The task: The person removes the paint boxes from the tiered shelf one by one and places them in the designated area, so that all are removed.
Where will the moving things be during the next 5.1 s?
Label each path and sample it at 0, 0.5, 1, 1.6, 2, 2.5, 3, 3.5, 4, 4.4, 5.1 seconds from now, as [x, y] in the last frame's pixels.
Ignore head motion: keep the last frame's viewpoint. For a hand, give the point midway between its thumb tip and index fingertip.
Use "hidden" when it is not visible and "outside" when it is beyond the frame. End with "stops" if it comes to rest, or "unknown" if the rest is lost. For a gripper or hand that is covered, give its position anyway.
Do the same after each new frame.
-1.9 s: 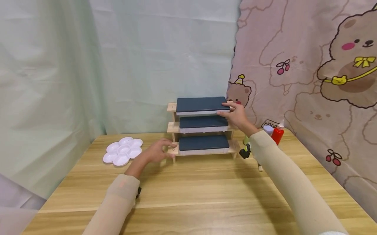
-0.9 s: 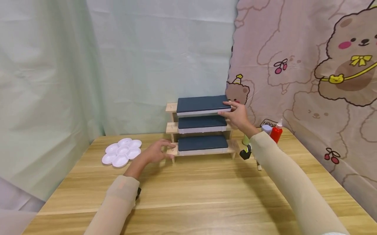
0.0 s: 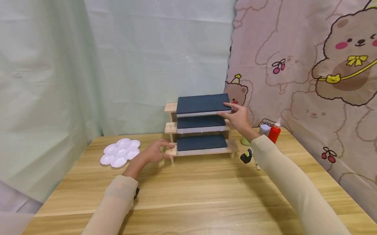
dark blue lidded paint box: [204, 104] [205, 104] [207, 105] [210, 107] [211, 109] [213, 112] [215, 114] [218, 117] [220, 120] [221, 123] [223, 130]
right hand: [215, 108] [217, 107] [219, 108] [222, 111] [224, 112] [228, 116] [231, 118] [233, 121] [236, 124] [238, 127] [242, 135]

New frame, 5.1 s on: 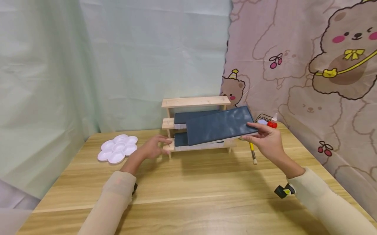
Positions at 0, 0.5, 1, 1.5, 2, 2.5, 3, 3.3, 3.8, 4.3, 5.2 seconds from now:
dark blue lidded paint box: [221, 125] [221, 131] [220, 137] [223, 143] [224, 147] [225, 150] [227, 154] [227, 155] [229, 156] [229, 158] [231, 160]
right hand: [240, 130] [240, 135] [241, 141] [243, 146] [244, 149] [246, 152] [247, 156] [247, 157] [247, 158] [247, 159] [247, 161]

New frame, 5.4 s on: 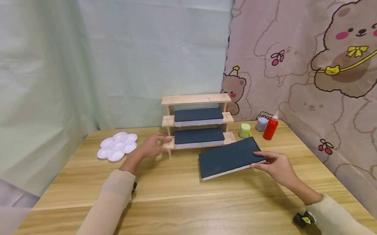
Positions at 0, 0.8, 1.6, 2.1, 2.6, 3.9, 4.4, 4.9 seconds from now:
right hand: [247, 160] [248, 160] [248, 163] [247, 164] [247, 165] [245, 168] stops

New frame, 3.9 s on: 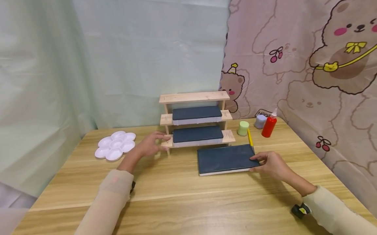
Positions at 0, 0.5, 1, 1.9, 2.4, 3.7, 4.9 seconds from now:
right hand: [244, 166] [243, 167] [243, 167] [247, 163] [242, 156] [231, 139] [220, 127]

